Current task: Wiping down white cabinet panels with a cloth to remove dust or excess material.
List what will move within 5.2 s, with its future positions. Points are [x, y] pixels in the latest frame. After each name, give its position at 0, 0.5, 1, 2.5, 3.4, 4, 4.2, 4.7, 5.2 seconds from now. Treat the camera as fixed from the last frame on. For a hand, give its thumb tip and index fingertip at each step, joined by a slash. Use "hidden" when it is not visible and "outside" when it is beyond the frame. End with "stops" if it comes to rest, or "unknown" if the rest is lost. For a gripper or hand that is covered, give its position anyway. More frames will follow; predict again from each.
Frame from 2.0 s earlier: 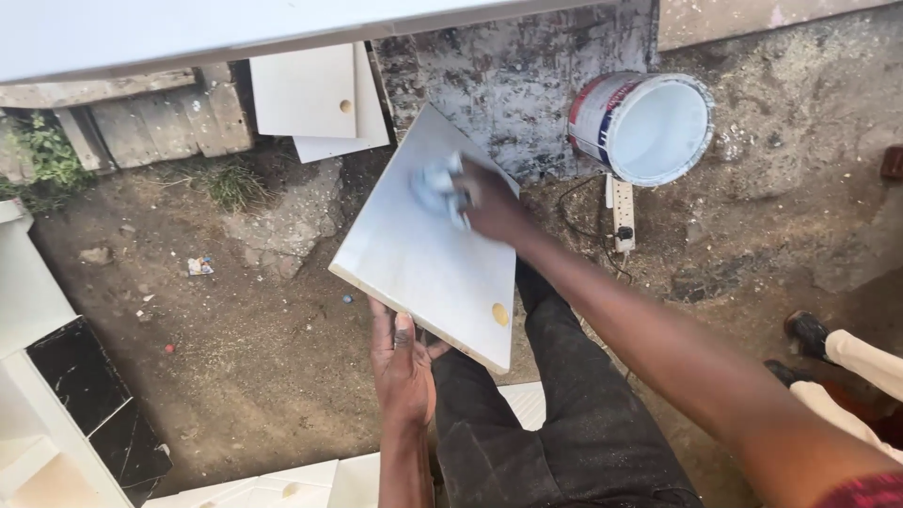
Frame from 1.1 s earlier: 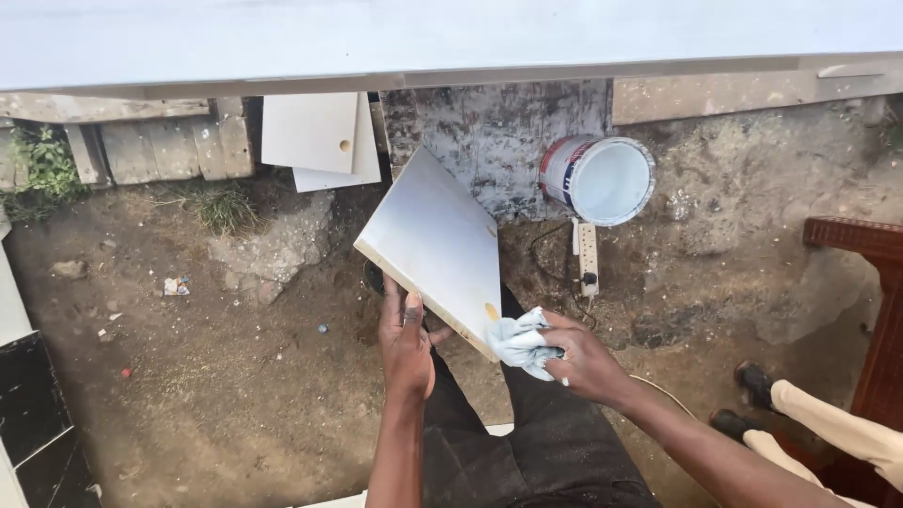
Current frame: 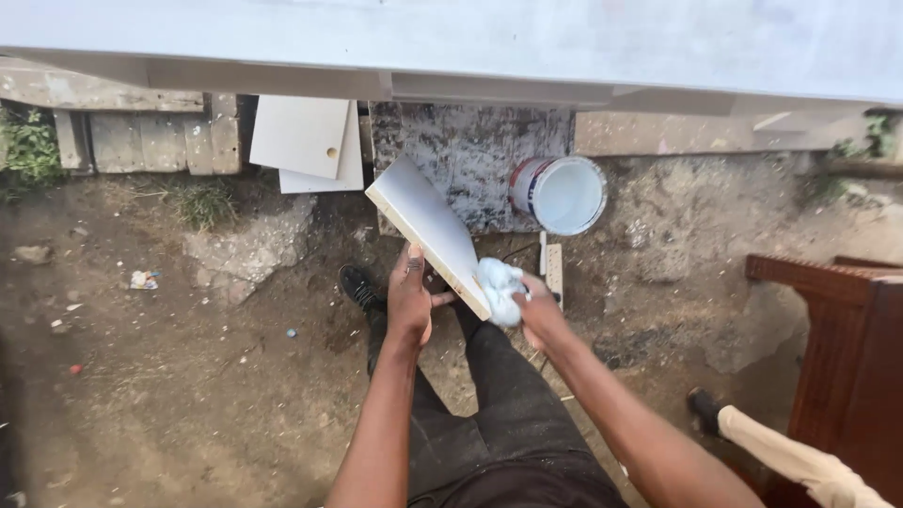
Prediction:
white cabinet door panel: [426, 230] [431, 225] [423, 229] [449, 235] [428, 243] [439, 245] [441, 249] [448, 249] [449, 250]
crumpled pale blue cloth: [501, 291] [525, 295] [523, 277] [533, 277] [484, 194] [499, 143] [507, 175] [526, 152] [448, 393]
left hand: [417, 245]/[417, 234] [444, 225]/[419, 203] [441, 227]/[416, 204] [460, 261]/[486, 283] [424, 291]/[432, 297] [424, 302]/[434, 304] [428, 305]/[438, 306] [432, 299]/[444, 302] [436, 295]/[449, 309]
right hand: [511, 291]/[518, 275] [541, 322]/[527, 311] [541, 300]/[526, 284] [539, 292]/[529, 265] [486, 228]/[479, 198] [501, 157]/[498, 158] [503, 201]/[498, 184] [531, 173]/[526, 164] [483, 391]/[477, 394]

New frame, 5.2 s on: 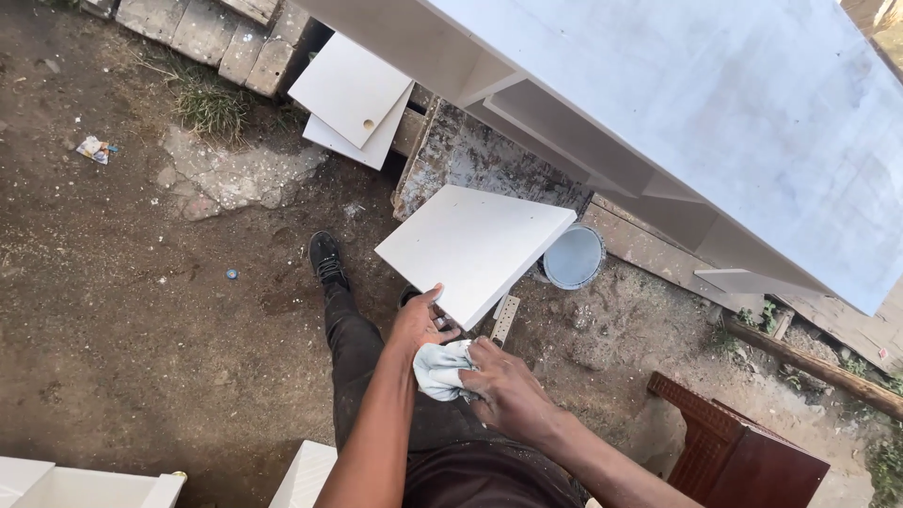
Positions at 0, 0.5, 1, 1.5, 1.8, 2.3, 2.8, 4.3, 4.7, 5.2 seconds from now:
white cabinet door panel: [473, 248] [468, 254] [466, 262] [442, 270] [434, 268] [433, 271] [430, 267] [428, 261] [428, 269] [444, 259]
crumpled pale blue cloth: [443, 370] [577, 259] [603, 250] [547, 290] [506, 314] [443, 183] [460, 284] [389, 274] [457, 183] [552, 251]
left hand: [444, 283]/[448, 301] [451, 286]/[446, 300] [431, 291]/[428, 304] [401, 305]/[400, 317] [393, 296]/[390, 313] [386, 289]/[364, 318] [387, 289]/[375, 316] [375, 297]/[386, 325] [382, 298]/[387, 316] [399, 294]/[385, 290]
right hand: [479, 378]/[470, 380] [572, 276]/[569, 269] [603, 267]/[595, 264] [571, 317]/[551, 296] [531, 325]/[515, 322] [459, 190]/[445, 183] [477, 280]/[467, 283] [402, 280]/[392, 258] [471, 192]/[462, 185] [557, 254]/[567, 249]

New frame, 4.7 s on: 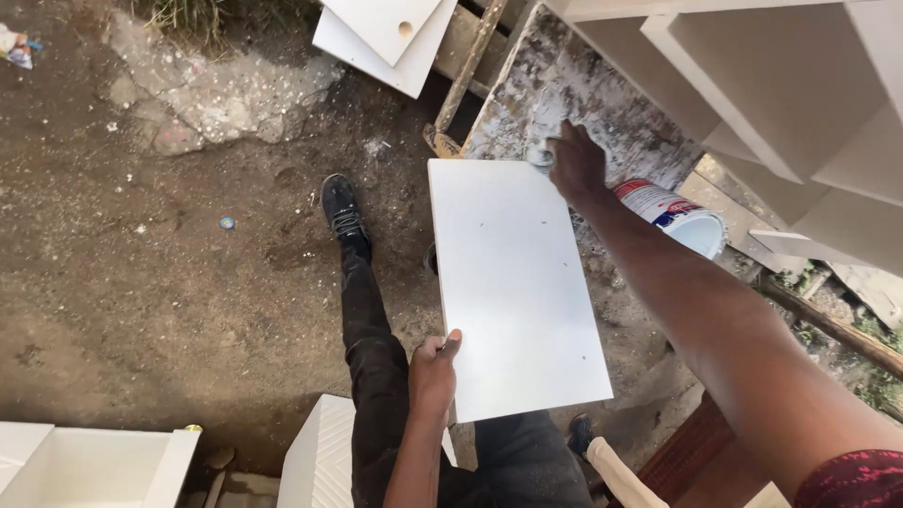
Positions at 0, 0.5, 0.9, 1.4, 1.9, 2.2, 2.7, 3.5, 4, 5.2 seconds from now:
white cabinet door panel: [516, 286] [555, 290] [577, 280] [576, 280] [600, 271] [650, 243] [751, 282] [621, 351] [616, 429] outside
crumpled pale blue cloth: [543, 145] [678, 262] [703, 278] [655, 232] [686, 244] [734, 268] [725, 199] [773, 433] [825, 447] [436, 205]
left hand: [458, 329]/[458, 343] [498, 349]/[466, 325] [477, 340]/[478, 322] [478, 328]/[481, 314] [530, 306]/[531, 303] [585, 300]/[580, 294] [734, 335]/[688, 329] [567, 364]/[568, 331] [516, 443]/[535, 382] outside
right hand: [563, 160]/[550, 148] [688, 269]/[698, 260] [710, 293]/[715, 279] [650, 238]/[667, 227] [707, 239]/[692, 225] [786, 290]/[725, 238] [764, 224]/[716, 173] [800, 484]/[743, 411] outside/[800, 459] [448, 229]/[431, 204]

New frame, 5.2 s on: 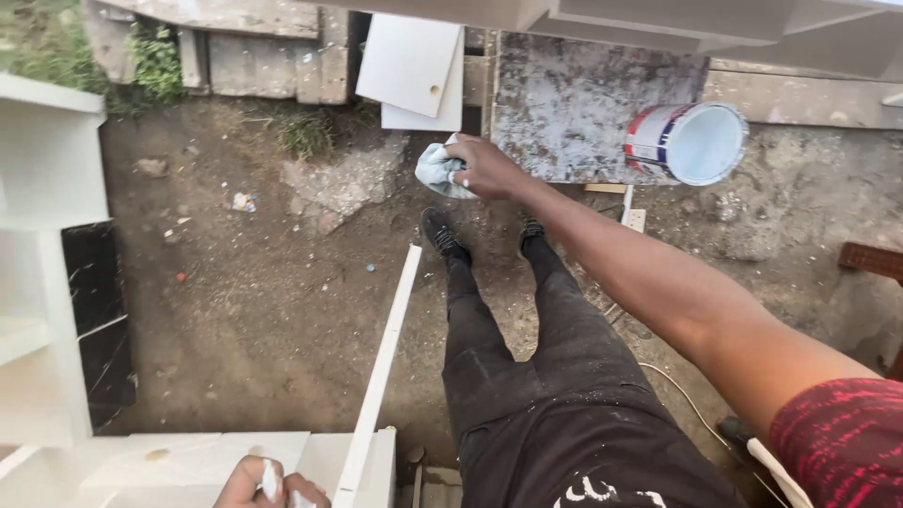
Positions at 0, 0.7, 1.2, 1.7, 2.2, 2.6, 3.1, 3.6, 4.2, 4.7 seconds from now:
white cabinet door panel: [375, 388] [334, 370] [341, 356] [348, 343] [312, 443] [308, 467] [284, 430] [243, 296] [220, 275] [296, 297]
crumpled pale blue cloth: [443, 169] [345, 298] [398, 225] [412, 143] [366, 241] [362, 233] outside [190, 340] [389, 229] [212, 298]
left hand: [279, 478]/[289, 492] [220, 506]/[234, 481] unknown
right hand: [453, 179]/[441, 171] [366, 306]/[363, 301] [413, 213]/[405, 202] [420, 137]/[388, 116] [373, 227]/[348, 221] [374, 245]/[346, 231] outside [256, 376]/[224, 352] [379, 237]/[375, 199] [264, 319]/[256, 320]

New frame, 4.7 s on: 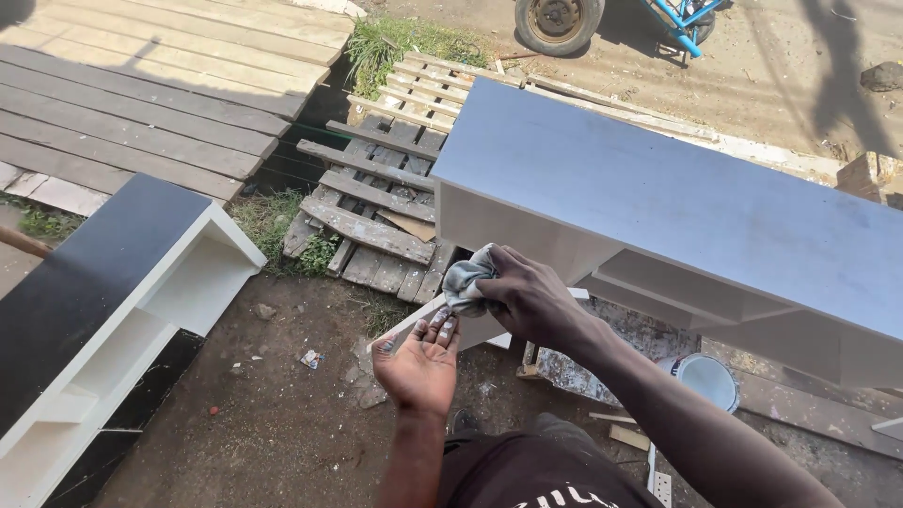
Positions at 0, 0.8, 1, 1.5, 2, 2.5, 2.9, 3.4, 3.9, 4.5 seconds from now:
white cabinet door panel: [473, 322] [469, 332] [490, 331] [555, 333] [570, 294] [525, 312] [375, 335] [431, 337] [492, 339] [547, 299]
crumpled pale blue cloth: [471, 281] [568, 316] [563, 289] [618, 314] [680, 351] [585, 327] [496, 402] [433, 368] [530, 398] [648, 319]
left hand: [392, 335]/[418, 325] [401, 349]/[421, 345] [419, 354]/[436, 350] [477, 361]/[492, 356] [485, 314]/[473, 317] [468, 349]/[476, 345] [280, 370]/[305, 379] unknown
right hand: [483, 302]/[485, 296] [575, 338]/[566, 319] [563, 315]/[559, 287] [616, 339]/[612, 306] [694, 347]/[674, 328] [594, 346]/[567, 317] [509, 406]/[496, 382] [448, 370]/[441, 357] [545, 402]/[520, 374] [675, 332]/[630, 304]

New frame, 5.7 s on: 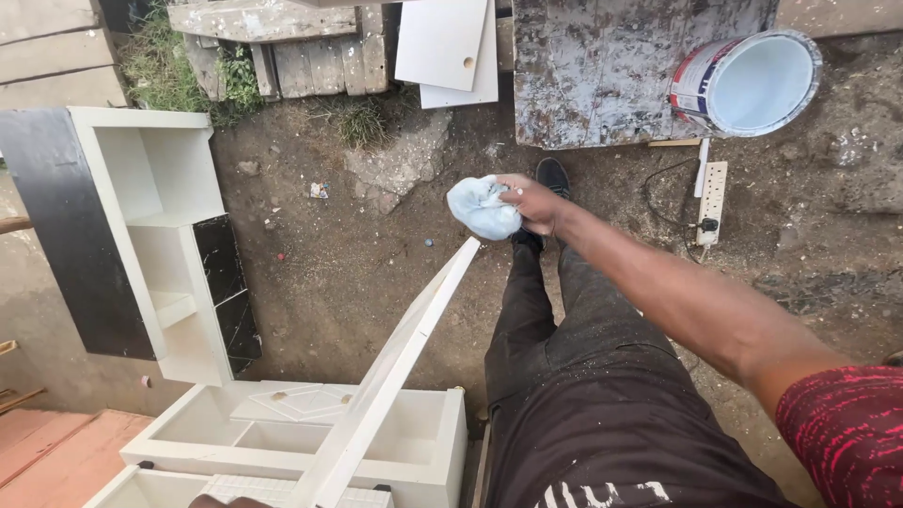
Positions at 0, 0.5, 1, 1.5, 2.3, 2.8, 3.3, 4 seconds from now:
white cabinet door panel: hidden [385, 370] [399, 333] [422, 336] [473, 268] [544, 185] [553, 170] [572, 138]
crumpled pale blue cloth: [483, 206] [485, 230] [549, 202] [490, 308] [785, 110] [752, 111] [761, 106] [738, 93]
right hand: [494, 195]/[487, 180] [492, 224]/[479, 217] [557, 204]/[559, 178] [514, 320]/[489, 315] [779, 123]/[793, 100] [743, 115]/[793, 87] [769, 114]/[785, 79] [736, 99]/[758, 78]

